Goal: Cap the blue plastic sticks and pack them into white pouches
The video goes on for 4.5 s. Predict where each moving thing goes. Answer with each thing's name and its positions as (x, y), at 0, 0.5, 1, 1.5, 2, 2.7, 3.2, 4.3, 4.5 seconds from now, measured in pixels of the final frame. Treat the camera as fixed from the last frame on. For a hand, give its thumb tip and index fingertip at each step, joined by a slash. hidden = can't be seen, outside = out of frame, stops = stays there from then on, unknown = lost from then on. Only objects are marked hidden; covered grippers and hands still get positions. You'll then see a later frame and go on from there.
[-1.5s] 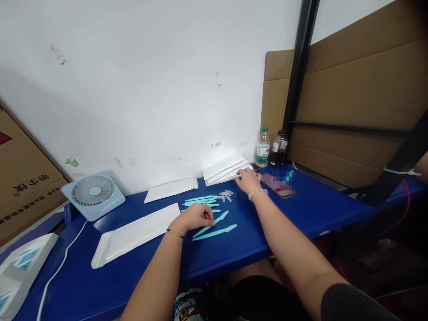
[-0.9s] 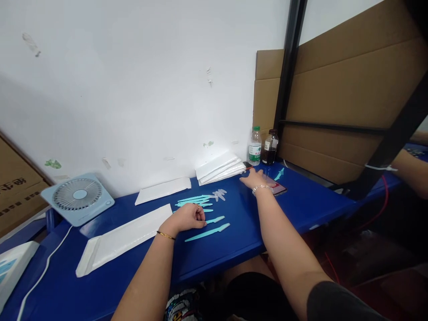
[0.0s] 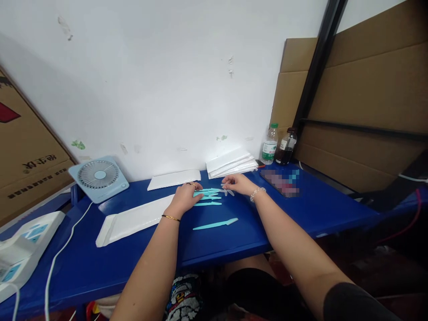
blue plastic stick: (216, 225) (217, 199) (203, 185) (203, 185) (207, 187) stops
clear plastic cap: hidden hidden hidden hidden (237, 190) (222, 179) (220, 180) stops
left hand: (204, 194)/(202, 192) (214, 203)/(212, 205) (200, 188)/(199, 191) (200, 188)/(200, 191) (202, 189)/(201, 195) stops
right hand: (223, 188)/(223, 185) (222, 193)/(222, 195) (231, 186)/(231, 185) (220, 197)/(218, 197) (239, 194)/(240, 194) (225, 179)/(225, 178) (223, 178)/(223, 180) stops

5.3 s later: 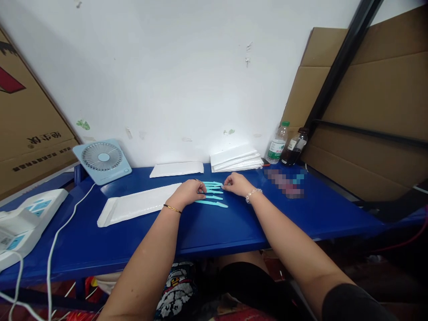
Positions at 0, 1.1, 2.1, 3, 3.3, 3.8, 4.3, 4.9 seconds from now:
blue plastic stick: hidden (212, 191) (215, 193) (206, 178) (213, 179) (212, 184) (210, 197) (210, 197)
clear plastic cap: hidden hidden (226, 183) (224, 173) (223, 174) (218, 183) hidden hidden
left hand: (206, 198)/(206, 195) (204, 190)/(203, 190) (209, 196)/(206, 196) (206, 180)/(203, 184) (206, 184)/(207, 191) (210, 188)/(209, 195) (204, 191)/(205, 190) (202, 182)/(202, 185)
right hand: (223, 188)/(226, 187) (226, 189)/(224, 188) (227, 193)/(227, 193) (227, 176)/(227, 175) (226, 176)/(225, 174) (220, 182)/(218, 183) (237, 189)/(239, 188) (233, 189)/(233, 187)

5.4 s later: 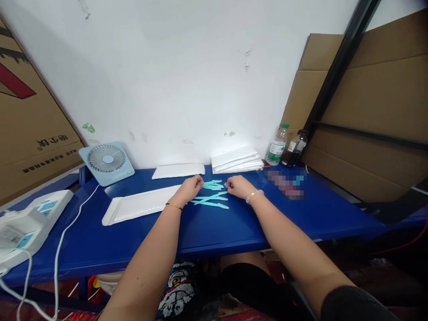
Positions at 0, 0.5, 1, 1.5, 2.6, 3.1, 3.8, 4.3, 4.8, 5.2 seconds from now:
clear plastic cap: hidden hidden hidden hidden hidden hidden (234, 183) (228, 180) stops
left hand: (203, 183)/(202, 187) (203, 182)/(202, 187) (208, 189)/(208, 189) (202, 184)/(201, 188) (207, 181)/(203, 190) (208, 183)/(206, 187) (205, 190)/(203, 192) (206, 192)/(204, 193) (203, 185)/(204, 189) (205, 183)/(206, 187)
right hand: (230, 188)/(230, 189) (227, 182)/(227, 184) (229, 185)/(226, 186) (230, 184)/(230, 186) (227, 177)/(228, 174) (225, 180)/(226, 176) (240, 185)/(240, 185) (231, 181)/(230, 179) (230, 180)/(230, 179) (228, 182)/(228, 181)

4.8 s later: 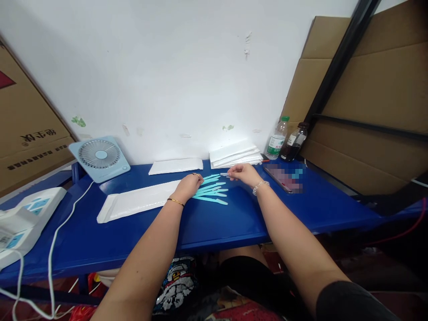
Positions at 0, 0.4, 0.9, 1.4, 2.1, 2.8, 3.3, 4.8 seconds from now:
white padded pouch: (138, 201) (138, 201) (138, 201) (138, 201) (138, 201) (138, 201) (138, 201) (148, 199)
bunch of blue plastic sticks: (211, 190) (211, 190) (211, 190) (211, 190) (211, 190) (211, 190) (210, 190) (215, 176)
left hand: (201, 180)/(202, 184) (202, 179)/(204, 182) (207, 182)/(207, 184) (201, 184)/(199, 185) (200, 181)/(200, 184) (198, 183)/(197, 184) (198, 183)/(197, 184) (160, 198)/(152, 183)
right hand: (228, 175)/(228, 174) (226, 177)/(227, 176) (223, 181)/(223, 180) (232, 178)/(231, 179) (227, 178)/(225, 180) (234, 176)/(233, 177) (227, 178)/(225, 178) (216, 182)/(220, 184)

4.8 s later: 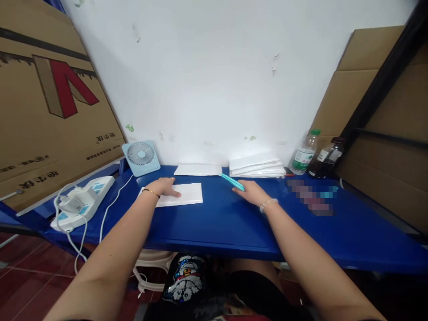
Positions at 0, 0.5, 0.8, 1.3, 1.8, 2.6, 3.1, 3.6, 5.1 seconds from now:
white padded pouch: (173, 194) (216, 212) (202, 198) (200, 194) (208, 180) (206, 194) (208, 166) (204, 165) (204, 165)
white padded pouch: (254, 162) (254, 162) (254, 162) (254, 162) (254, 162) (254, 162) (254, 162) (248, 159) (236, 163)
left hand: (182, 196)/(177, 182) (200, 228)/(219, 190) (216, 212)/(223, 194) (219, 201)/(220, 184) (222, 176)/(216, 157) (210, 176)/(214, 179) (174, 162)/(191, 168) (202, 184)/(206, 179) (215, 186)/(219, 167)
right hand: (234, 189)/(237, 192) (241, 189)/(245, 192) (247, 192)/(248, 193) (238, 187)/(235, 188) (218, 151)/(214, 145) (222, 189)/(213, 169) (227, 160)/(228, 165) (263, 148)/(274, 146) (244, 165)/(248, 158)

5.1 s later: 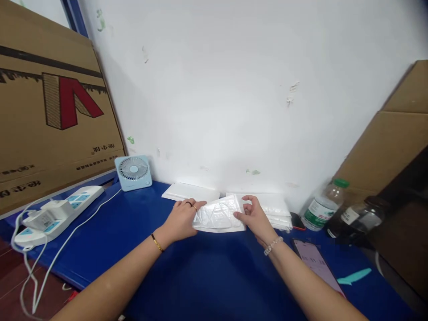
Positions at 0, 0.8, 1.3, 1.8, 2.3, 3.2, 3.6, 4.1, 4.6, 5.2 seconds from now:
white padded pouch: (219, 215) (180, 230) (165, 225) (146, 203) (161, 207) (184, 214) stops
bunch of blue plastic sticks: hidden (200, 265) (200, 256) (182, 257) (181, 259) (176, 261) (186, 267) stops
blue plastic stick: hidden hidden hidden (184, 233) (177, 226) (183, 232) (209, 241) (207, 235) stops
left hand: (196, 228)/(207, 203) (173, 223)/(186, 210) (149, 215)/(176, 202) (132, 201)/(153, 183) unknown
right hand: (234, 213)/(242, 201) (213, 277)/(223, 229) (203, 247)/(206, 234) (201, 251)/(203, 237) (202, 254)/(203, 239) (199, 259)/(198, 246) (215, 242)/(216, 242) (221, 244)/(221, 245) (216, 247)/(218, 249) (230, 241)/(231, 244)

